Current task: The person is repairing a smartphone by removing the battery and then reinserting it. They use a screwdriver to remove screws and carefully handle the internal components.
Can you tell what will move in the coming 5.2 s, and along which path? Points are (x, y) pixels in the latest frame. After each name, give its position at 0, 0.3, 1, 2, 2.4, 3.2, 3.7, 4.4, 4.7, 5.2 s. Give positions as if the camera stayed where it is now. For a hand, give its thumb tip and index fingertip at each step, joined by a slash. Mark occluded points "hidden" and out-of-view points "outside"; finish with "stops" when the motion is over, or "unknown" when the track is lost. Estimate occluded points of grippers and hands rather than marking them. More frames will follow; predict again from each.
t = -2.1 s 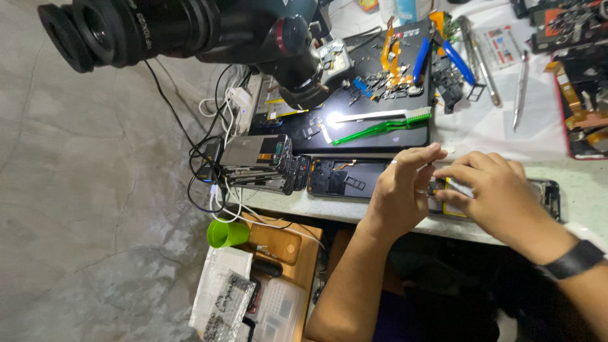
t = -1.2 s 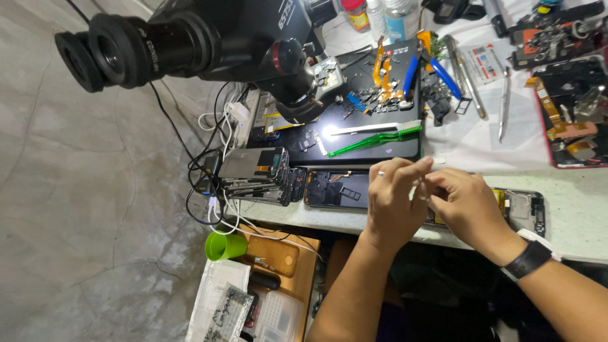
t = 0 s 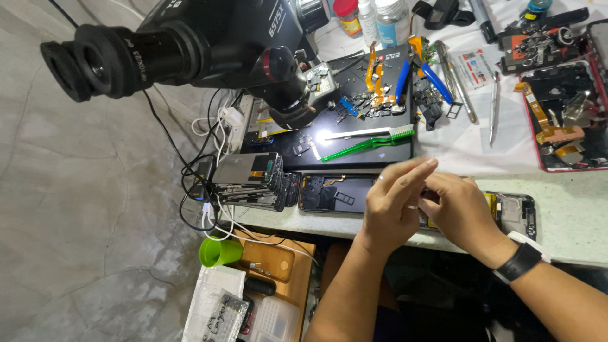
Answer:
precision screwdriver with red cap: (414, 187) (415, 187) (418, 187) (409, 183) (413, 184) (404, 181) (385, 179) (397, 183) (395, 184) (407, 183)
left hand: (416, 184)/(431, 162) (419, 192)/(436, 167) (418, 183)/(423, 160) (410, 192)/(410, 160) (413, 190)/(413, 159) (420, 180)/(400, 154) (400, 181)/(358, 154) (416, 183)/(370, 160) (410, 180)/(367, 159) (417, 185)/(398, 158)
right hand: (417, 199)/(419, 187) (418, 199)/(419, 188) (418, 200)/(417, 184) (427, 226)/(425, 193) (430, 226)/(427, 194) (429, 222)/(424, 189) (432, 206)/(433, 193) (433, 208)/(442, 199) (435, 212)/(449, 202) (448, 227)/(451, 203)

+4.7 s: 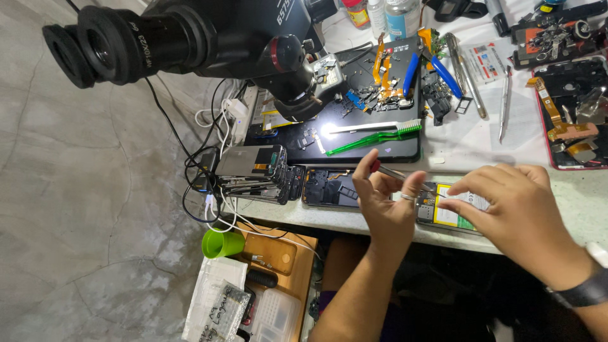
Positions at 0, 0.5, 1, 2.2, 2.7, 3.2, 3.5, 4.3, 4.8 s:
precision screwdriver with red cap: (405, 179) (418, 178) (419, 176) hidden hidden hidden (429, 174) (434, 177) (428, 180)
left hand: (420, 175)/(376, 152) (427, 180)/(410, 152) (426, 178)/(417, 149) (431, 187)/(444, 152) (445, 177)/(444, 149) (441, 185)/(450, 151) (434, 174)/(432, 146) (431, 176)/(432, 147) (428, 181)/(428, 150)
right hand: (445, 209)/(459, 198) (457, 223)/(461, 199) (456, 225)/(460, 199) (437, 194)/(439, 187) (441, 194)/(439, 188) (440, 195)/(438, 186) (432, 191)/(433, 183) (439, 201)/(435, 183) (437, 202)/(431, 185)

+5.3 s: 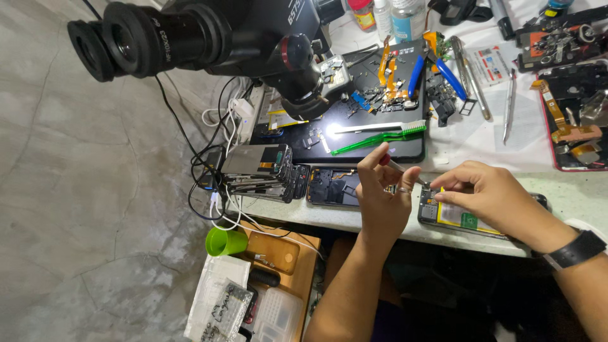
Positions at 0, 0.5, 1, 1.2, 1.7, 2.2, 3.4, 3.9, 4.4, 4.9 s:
precision screwdriver with red cap: (406, 172) (402, 176) (414, 180) (404, 175) (427, 178) (434, 177) hidden (446, 179) (441, 178) (437, 177)
left hand: (417, 168)/(384, 145) (414, 171)/(375, 152) (429, 177)/(391, 156) (412, 173)/(384, 148) (435, 177)/(424, 154) (433, 178)/(435, 153) (446, 176)/(449, 154) (444, 184)/(456, 157) (446, 184)/(446, 157) (444, 182)/(441, 153)
right hand: (440, 199)/(436, 189) (452, 193)/(456, 186) (452, 200)/(450, 190) (451, 203)/(448, 183) (448, 214)/(447, 189) (443, 214)/(441, 188) (443, 202)/(447, 190) (444, 201)/(449, 192) (440, 201)/(445, 193) (444, 196)/(445, 187)

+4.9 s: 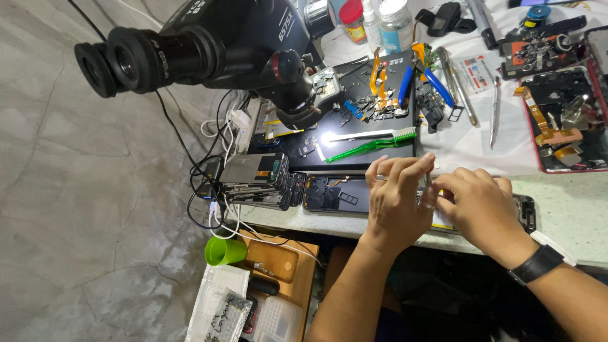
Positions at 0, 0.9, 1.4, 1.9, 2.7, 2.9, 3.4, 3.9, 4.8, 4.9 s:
precision screwdriver with red cap: (427, 181) (408, 178) (409, 184) (411, 183) (394, 186) (396, 186) (403, 185) (411, 182) (415, 187) (415, 189)
left hand: (433, 184)/(428, 157) (421, 177)/(394, 159) (417, 178)/(381, 160) (416, 182)/(381, 162) (397, 187)/(383, 173) (401, 185)/(386, 171) (401, 186)/(398, 166) (412, 181)/(410, 159) (409, 189)/(416, 169) (410, 189)/(418, 169)
right hand: (435, 199)/(437, 190) (436, 202)/(439, 196) (446, 200)/(458, 195) (451, 195)/(451, 193) (427, 231)/(428, 192) (426, 231)/(427, 194) (426, 232)/(425, 195) (428, 233)/(427, 194) (417, 198)/(421, 189) (416, 198)/(422, 191)

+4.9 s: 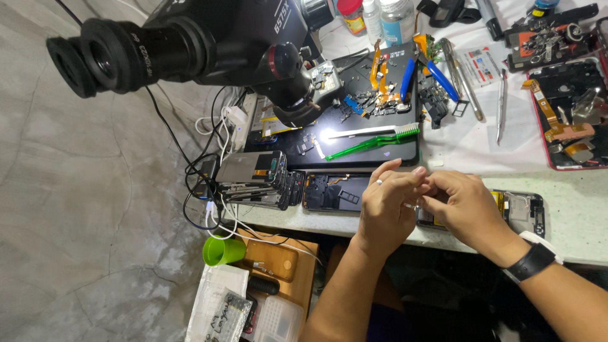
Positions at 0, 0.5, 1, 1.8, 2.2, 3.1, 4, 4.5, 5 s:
left hand: (412, 189)/(422, 169) (419, 187)/(433, 165) (420, 180)/(418, 161) (422, 180)/(419, 162) (421, 178)/(426, 164) (420, 184)/(417, 162) (420, 180)/(414, 159) (416, 177)/(410, 161) (413, 186)/(412, 165)
right hand: (418, 198)/(424, 190) (420, 194)/(420, 176) (421, 196)/(418, 185) (416, 201)/(420, 175) (417, 197)/(425, 175) (417, 195)/(423, 176) (419, 191)/(420, 177) (419, 193)/(417, 179) (420, 193)/(422, 177)

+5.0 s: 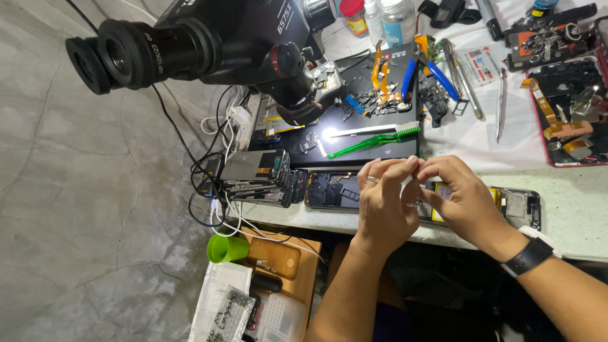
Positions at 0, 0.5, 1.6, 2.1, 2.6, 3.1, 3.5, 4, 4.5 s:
precision screwdriver with red cap: (415, 180) (406, 182) (393, 179) (396, 182) (412, 184) (414, 188) (414, 189) (400, 184) (399, 186)
left hand: (413, 184)/(411, 162) (417, 179)/(403, 162) (401, 173)/(374, 162) (395, 177)/(363, 166) (412, 184)/(386, 167) (410, 189)/(387, 169) (406, 187)/(384, 168) (404, 189)/(369, 167) (402, 188)/(379, 168)
right hand: (420, 192)/(422, 176) (456, 170)/(453, 158) (437, 214)/(434, 198) (436, 200)/(443, 195) (446, 196)/(441, 193) (451, 194)/(439, 199) (454, 193)/(442, 195) (442, 208)/(445, 191) (434, 228)/(436, 197)

